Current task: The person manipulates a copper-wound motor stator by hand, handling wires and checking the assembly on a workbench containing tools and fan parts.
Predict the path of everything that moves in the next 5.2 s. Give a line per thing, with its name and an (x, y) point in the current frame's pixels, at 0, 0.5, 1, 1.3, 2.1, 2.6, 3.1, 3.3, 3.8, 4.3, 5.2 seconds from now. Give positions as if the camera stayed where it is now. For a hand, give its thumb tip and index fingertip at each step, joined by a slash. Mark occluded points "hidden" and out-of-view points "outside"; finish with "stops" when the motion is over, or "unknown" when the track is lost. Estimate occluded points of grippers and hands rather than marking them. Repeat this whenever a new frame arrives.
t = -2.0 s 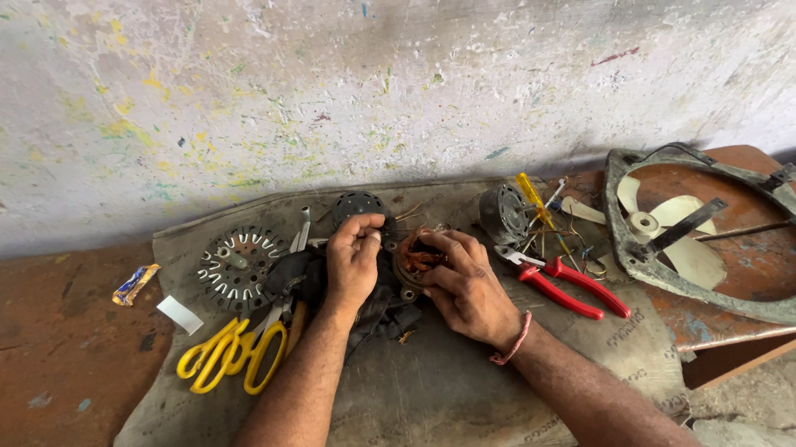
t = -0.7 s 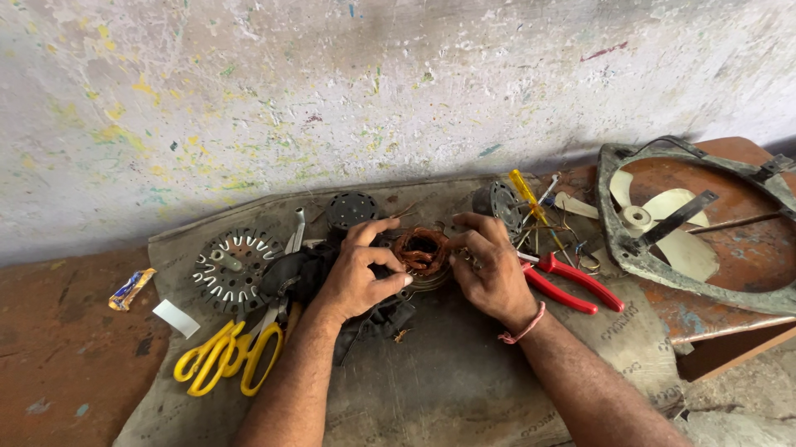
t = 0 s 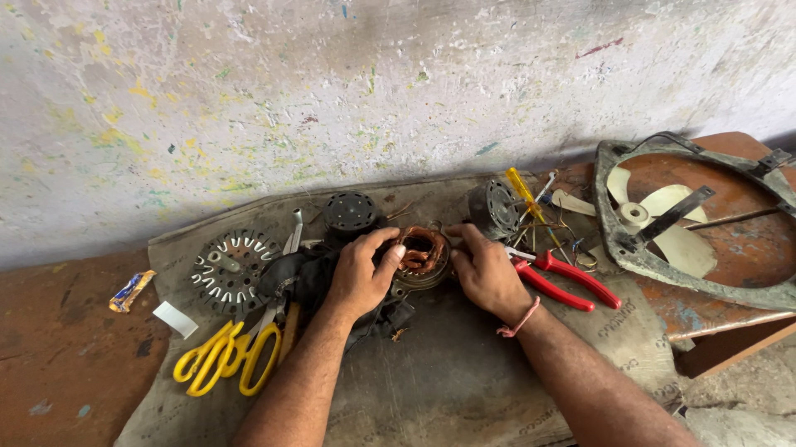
copper-wound motor stator: (422, 256) (418, 264) (419, 265) (419, 266) (424, 262) (426, 264) (424, 265) (422, 265) (424, 265) (426, 266) (430, 276)
left hand: (400, 248)/(394, 231) (402, 247)/(410, 233) (398, 246)/(399, 228) (385, 238)/(385, 216) (434, 272)/(417, 255) (434, 270)/(426, 262) (418, 254)/(417, 257) (409, 241)/(411, 235) (422, 257)/(425, 250) (423, 251)/(426, 252) (462, 244)/(447, 246)
right hand: (457, 252)/(451, 230) (454, 270)/(445, 241) (443, 260)/(439, 254) (433, 202)/(429, 207) (455, 259)/(449, 245) (458, 262)/(450, 249) (455, 261)/(453, 246) (455, 264)/(453, 243) (458, 264)/(454, 242) (458, 264)/(458, 248) (447, 267)/(448, 258)

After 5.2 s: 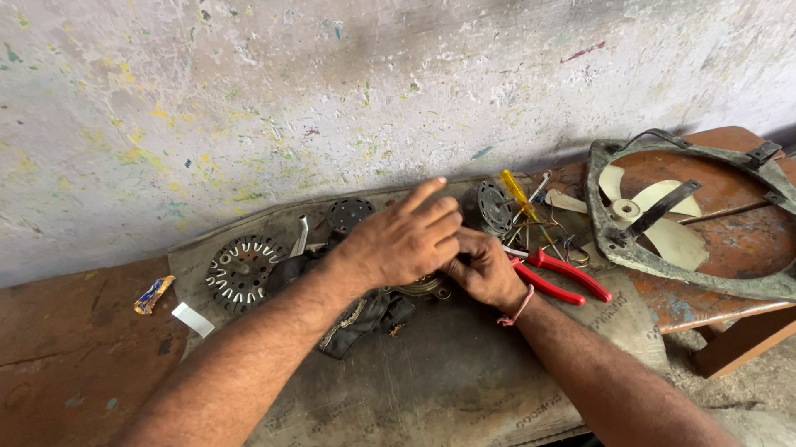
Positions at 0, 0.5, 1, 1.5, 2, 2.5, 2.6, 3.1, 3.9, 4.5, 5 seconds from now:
left hand: (448, 240)/(435, 242) (404, 258)/(394, 249) (429, 254)/(421, 253) (373, 209)/(372, 212) (408, 290)/(394, 259) (414, 283)/(407, 249) (416, 283)/(414, 251) (410, 272)/(410, 258) (365, 261)/(372, 242) (378, 264)/(378, 256) (386, 260)/(385, 262)
right hand: (437, 262)/(438, 254) (462, 222)/(462, 227) (448, 201)/(449, 201) (475, 180)/(481, 181) (468, 236)/(468, 239) (457, 254)/(451, 244) (457, 253)/(451, 244) (434, 267)/(425, 240) (433, 264)/(434, 239) (422, 278)/(418, 263) (431, 271)/(430, 253)

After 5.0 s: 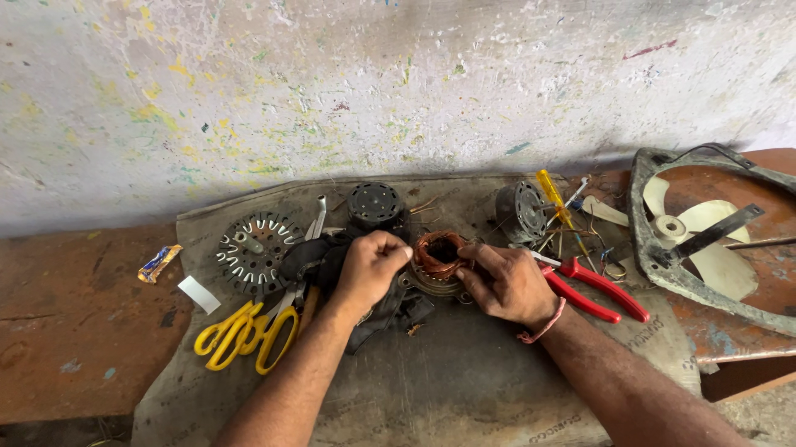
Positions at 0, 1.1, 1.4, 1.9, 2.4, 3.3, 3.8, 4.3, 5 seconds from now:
left hand: (410, 253)/(408, 254) (417, 272)/(399, 240) (423, 270)/(405, 228) (411, 225)/(406, 188) (408, 283)/(402, 253) (467, 263)/(464, 258) (464, 245)/(460, 247) (366, 227)/(366, 183) (460, 272)/(455, 233)
right hand: (461, 273)/(464, 254) (499, 258)/(488, 229) (497, 260)/(486, 225) (502, 269)/(513, 247) (481, 297)/(490, 278) (482, 293)/(495, 278) (483, 294)/(494, 278) (487, 285)/(496, 274) (485, 293)/(492, 279)

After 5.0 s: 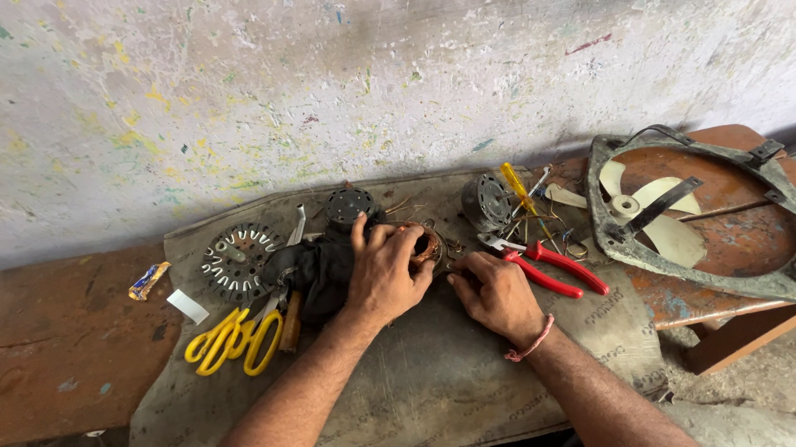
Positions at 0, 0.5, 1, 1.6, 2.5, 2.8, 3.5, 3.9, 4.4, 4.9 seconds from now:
left hand: (429, 265)/(420, 229) (400, 263)/(406, 224) (421, 249)/(424, 219) (381, 229)/(371, 195) (373, 246)/(359, 235) (388, 230)/(379, 214) (395, 225)/(393, 208) (411, 213)/(406, 198) (380, 280)/(380, 281) (386, 275)/(388, 269)
right hand: (452, 282)/(457, 269) (447, 276)/(456, 233) (463, 275)/(469, 276) (465, 289)/(473, 286) (524, 278)/(530, 273) (521, 274)/(528, 270) (516, 278)/(523, 272) (516, 276)/(523, 270) (503, 265)/(493, 261) (456, 265)/(456, 262)

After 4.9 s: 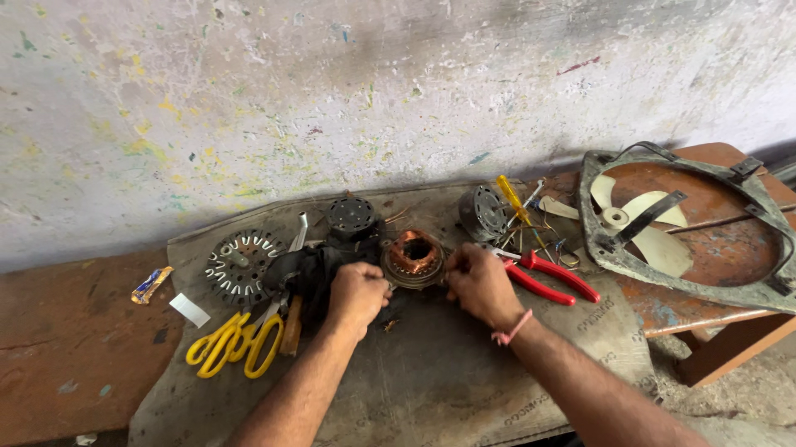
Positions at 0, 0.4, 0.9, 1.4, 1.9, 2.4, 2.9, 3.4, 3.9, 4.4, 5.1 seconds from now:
left hand: (383, 282)/(385, 276) (379, 237)/(396, 231) (356, 224)/(354, 208) (420, 278)/(402, 220) (418, 263)/(414, 214) (406, 260)/(408, 227) (406, 260)/(416, 235) (401, 265)/(409, 238) (406, 300)/(412, 286) (412, 280)/(409, 275) (436, 273)/(433, 270)
right hand: (450, 273)/(450, 270) (396, 319)/(382, 303) (462, 283)/(473, 271) (454, 247)/(454, 239) (443, 216)/(443, 215) (458, 252)/(461, 241) (430, 276)/(426, 257) (419, 313)/(414, 304) (419, 312)/(422, 306) (466, 275)/(471, 278) (458, 278)/(465, 263)

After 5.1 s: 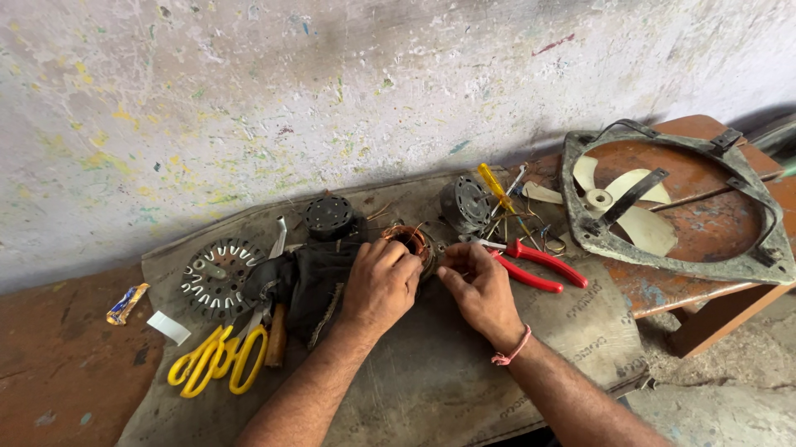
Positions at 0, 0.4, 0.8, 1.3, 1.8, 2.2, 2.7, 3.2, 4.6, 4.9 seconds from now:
left hand: (418, 267)/(415, 265) (404, 282)/(402, 277) (386, 286)/(381, 286) (387, 291)/(381, 292) (391, 295)/(385, 296) (390, 294)/(385, 295) (400, 314)/(397, 311) (393, 248)/(389, 230) (345, 236)/(334, 230) (275, 221)/(251, 214)
right hand: (441, 271)/(447, 254) (443, 272)/(443, 257) (434, 267)/(413, 247) (435, 272)/(436, 267) (420, 251)/(419, 243) (432, 259)/(430, 250) (449, 262)/(444, 251) stops

